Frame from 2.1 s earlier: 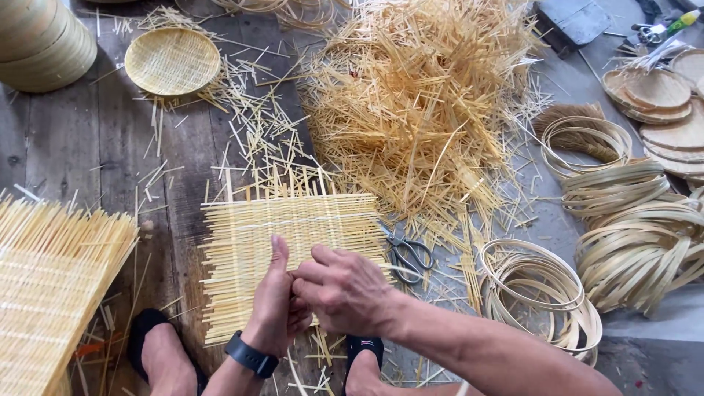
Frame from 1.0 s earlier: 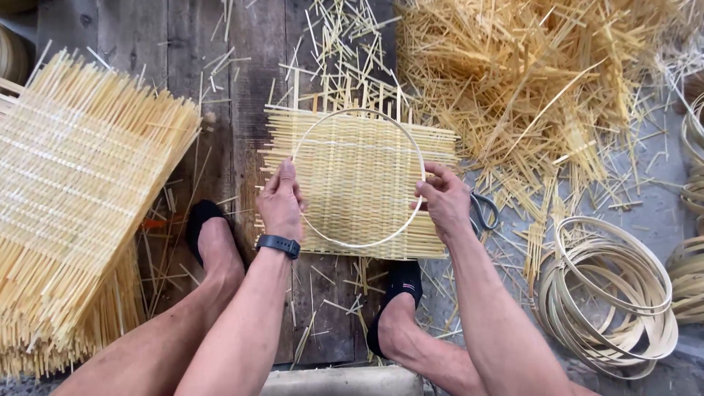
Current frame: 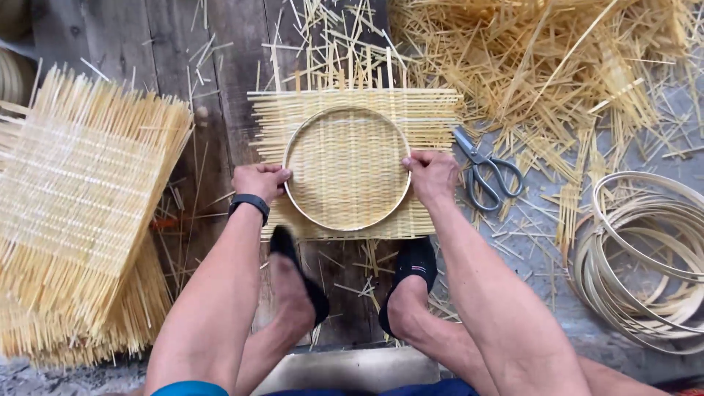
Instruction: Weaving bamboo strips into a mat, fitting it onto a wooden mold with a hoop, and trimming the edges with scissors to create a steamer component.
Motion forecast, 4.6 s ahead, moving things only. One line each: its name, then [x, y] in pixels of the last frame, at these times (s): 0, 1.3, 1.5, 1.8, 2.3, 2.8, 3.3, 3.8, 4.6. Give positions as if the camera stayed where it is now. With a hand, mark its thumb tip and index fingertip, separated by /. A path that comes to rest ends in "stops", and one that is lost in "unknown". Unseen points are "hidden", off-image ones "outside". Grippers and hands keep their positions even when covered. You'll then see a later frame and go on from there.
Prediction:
woven bamboo mat: [350, 163] [350, 163] [363, 153] [372, 147] [357, 171] [356, 181] [349, 182] [351, 179] [374, 130]
bamboo hoop: [347, 168] [355, 165] [359, 164] [365, 162] [356, 167] [356, 181] [352, 178] [352, 174] [368, 181]
left hand: [288, 171]/[282, 170] [345, 112]/[344, 104] [346, 107]/[346, 108] [353, 101]/[356, 95] [355, 102]/[343, 120] [356, 108]/[346, 123] [319, 97]/[317, 102] [306, 114]/[310, 138] [364, 230]/[369, 216]
right hand: [406, 161]/[412, 153] [327, 230]/[325, 184] [331, 228]/[324, 188] [332, 226]/[327, 187] [367, 109]/[366, 108] [395, 123]/[397, 139] [329, 110]/[338, 117] [314, 106]/[331, 112] [482, 196]/[472, 203]

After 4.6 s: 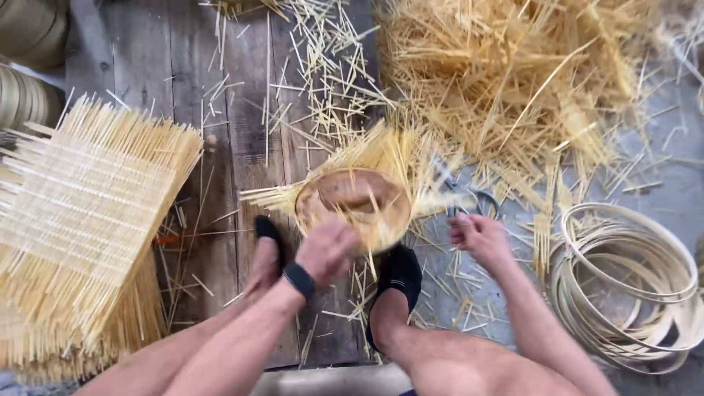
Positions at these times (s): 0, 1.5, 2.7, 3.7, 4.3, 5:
woven bamboo mat: [357, 165] [378, 164] [342, 141] [338, 155] [341, 155] [348, 162]
bamboo hoop: [352, 211] [349, 215] [341, 197] [347, 213] [349, 215] [343, 221]
round wooden mold: [352, 204] [349, 213] [341, 197] [347, 211] [349, 215] [343, 221]
metal scissors: [466, 198] [466, 198] [459, 227] [415, 204] [412, 187] [411, 198]
left hand: [348, 256]/[352, 243] [349, 238]/[374, 202] [361, 217]/[340, 165] [366, 223]/[338, 176] [362, 234]/[348, 184] [373, 237]/[356, 196]
right hand: [462, 224]/[453, 231] [385, 213]/[387, 199] [459, 260]/[465, 250] [428, 212]/[438, 209] [424, 199]/[441, 193] [435, 200]/[439, 197]

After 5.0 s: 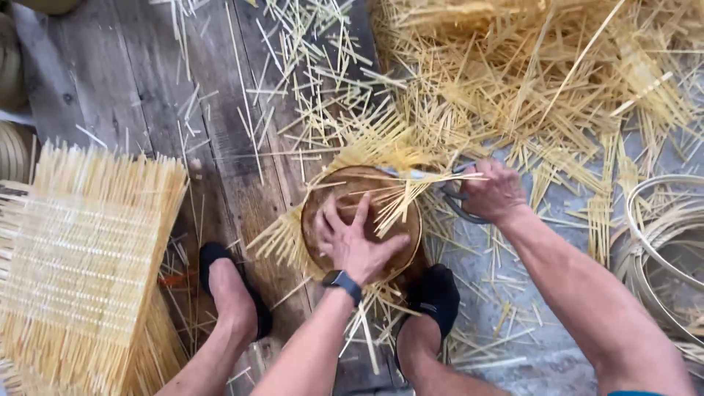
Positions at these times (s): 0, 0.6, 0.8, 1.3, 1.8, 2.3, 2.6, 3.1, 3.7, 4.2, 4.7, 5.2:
woven bamboo mat: [357, 157] [299, 207] [297, 201] [320, 172] [315, 174] [315, 175] [325, 175] [334, 166] [348, 158] hidden hidden hidden
metal scissors: [440, 183] [424, 182] [427, 179] [429, 183] [436, 178] [427, 185] [416, 182] [414, 178] [426, 176] [417, 179] [396, 183] [489, 149]
left hand: [397, 238]/[372, 194] [397, 253]/[390, 206] [387, 260]/[387, 217] [376, 265]/[374, 206] [373, 252]/[353, 185] [368, 253]/[357, 186] [361, 259]/[360, 191] [353, 255]/[365, 195] [378, 248]/[367, 207] [368, 263]/[372, 222] [367, 268]/[369, 242] [375, 248]/[365, 227]
right hand: [469, 183]/[473, 178] [433, 184]/[460, 171] [456, 171]/[458, 165] [456, 179]/[451, 171] [456, 180]/[456, 168] [455, 198]/[471, 183] [448, 183]/[452, 177] [447, 169]/[450, 170] [448, 178]/[457, 172] [436, 178]/[448, 168] [433, 184]/[443, 178] [488, 179]/[504, 186]

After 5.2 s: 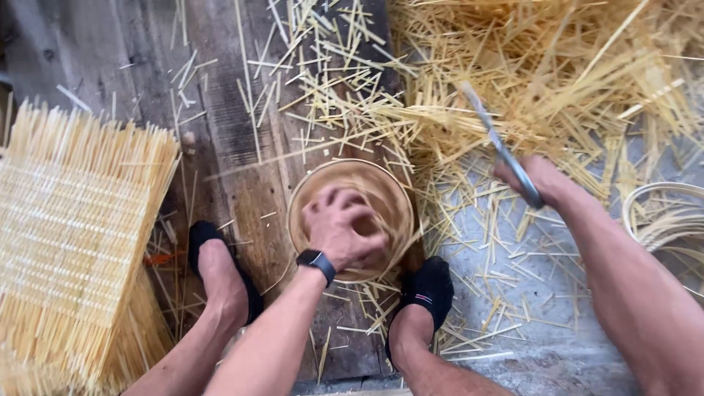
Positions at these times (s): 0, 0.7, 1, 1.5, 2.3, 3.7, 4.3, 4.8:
bamboo hoop: [350, 220] [350, 227] [366, 233] [364, 235] [363, 203] [364, 204] [370, 207] [369, 199]
round wooden mold: [350, 220] [352, 227] [368, 236] [366, 238] [362, 204] [364, 204] [370, 208] [369, 200]
metal scissors: [500, 148] [503, 157] [498, 177] [498, 177] [498, 177] [495, 191] [492, 197] [492, 197]
left hand: [378, 242]/[368, 220] [349, 184]/[337, 160] [389, 173]/[377, 168] [385, 173]/[379, 165] [310, 218]/[312, 220] [325, 231]/[326, 236] [323, 231]/[328, 236] [341, 248]/[345, 240]
right hand: [493, 178]/[508, 186] [487, 175]/[518, 180] [430, 222]/[438, 213] [422, 220]/[425, 221] [472, 190]/[464, 182] [475, 214]/[512, 196] [428, 187]/[432, 186] [413, 241]/[416, 242]

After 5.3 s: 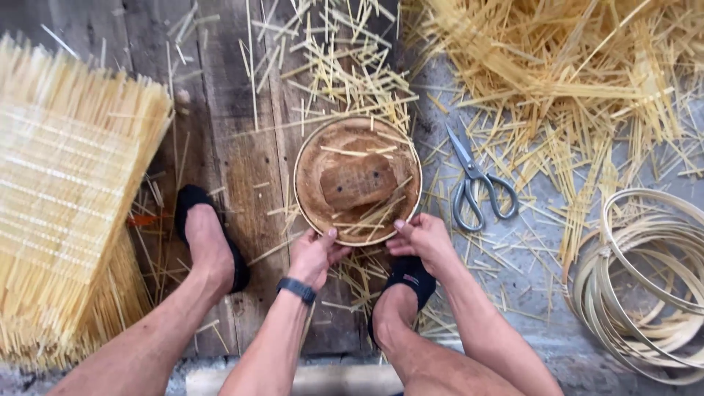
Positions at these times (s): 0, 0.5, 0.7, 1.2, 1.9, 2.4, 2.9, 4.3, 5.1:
woven bamboo mat: hidden [390, 163] [389, 155] [367, 151] [279, 78] hidden hidden hidden hidden
bamboo hoop: [357, 180] [392, 165] [392, 159] [370, 147] [279, 78] hidden hidden hidden hidden
round wooden mold: [357, 180] [401, 194] [397, 188] [382, 186] [478, 212] [384, 203] [339, 191] hidden hidden
woven bamboo mat: [64, 181] [64, 181] [64, 181] [64, 181] [64, 181] [64, 181] [40, 167] [340, 170] [349, 162]
left hand: [331, 228]/[329, 219] [370, 205]/[353, 161] [369, 181]/[355, 150] [332, 174]/[338, 157] [277, 141]/[282, 137] [317, 185]/[328, 190] [141, 201]/[90, 183] [311, 205]/[274, 176] [348, 245]/[365, 188]
right hand: [398, 219]/[401, 224] [366, 226]/[421, 178] [364, 219]/[416, 178] [365, 227]/[409, 181] [493, 242]/[505, 205] [454, 207]/[425, 196] [392, 220]/[382, 226] [391, 203]/[415, 176] [560, 211]/[591, 202]

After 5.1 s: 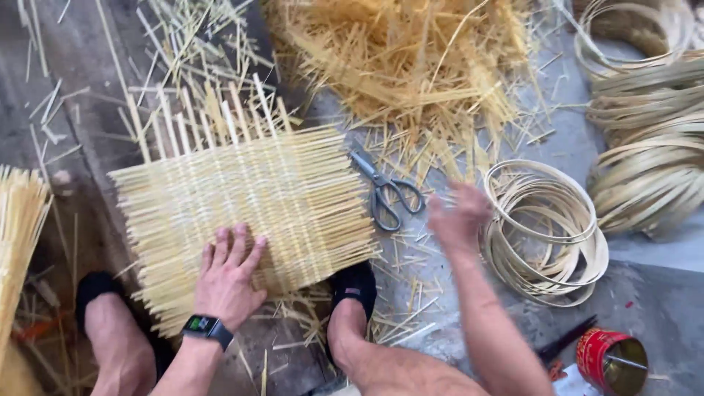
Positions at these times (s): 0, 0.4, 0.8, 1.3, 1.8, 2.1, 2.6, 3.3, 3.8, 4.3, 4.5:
woven bamboo mat: [244, 215] [250, 216] [251, 204] [251, 204] [251, 204] [251, 204] [251, 204] [251, 204] [251, 204] [251, 204] [248, 185]
bamboo hoop: [539, 202] [549, 212] [439, 139] [287, 226] [239, 227] [224, 216] [237, 224] [239, 220] [235, 212] [219, 205] [222, 196]
left hand: [265, 295]/[266, 234] [269, 302]/[269, 240] [249, 202]/[264, 189] [160, 198]/[200, 198] [155, 207]/[172, 225] [149, 209]/[156, 218] [174, 235]/[173, 219] [188, 235]/[179, 229] [184, 228]/[178, 222] [210, 155]/[208, 144] [214, 145]/[214, 144]
right hand: [433, 203]/[450, 189] [521, 232]/[520, 227] [442, 239]/[432, 235] [372, 123]/[355, 146] [331, 156]/[322, 167] [309, 179]/[306, 167] [306, 188]/[309, 178] [307, 183]/[311, 173] [307, 184]/[311, 173] [232, 282]/[214, 232] [236, 277]/[216, 234]

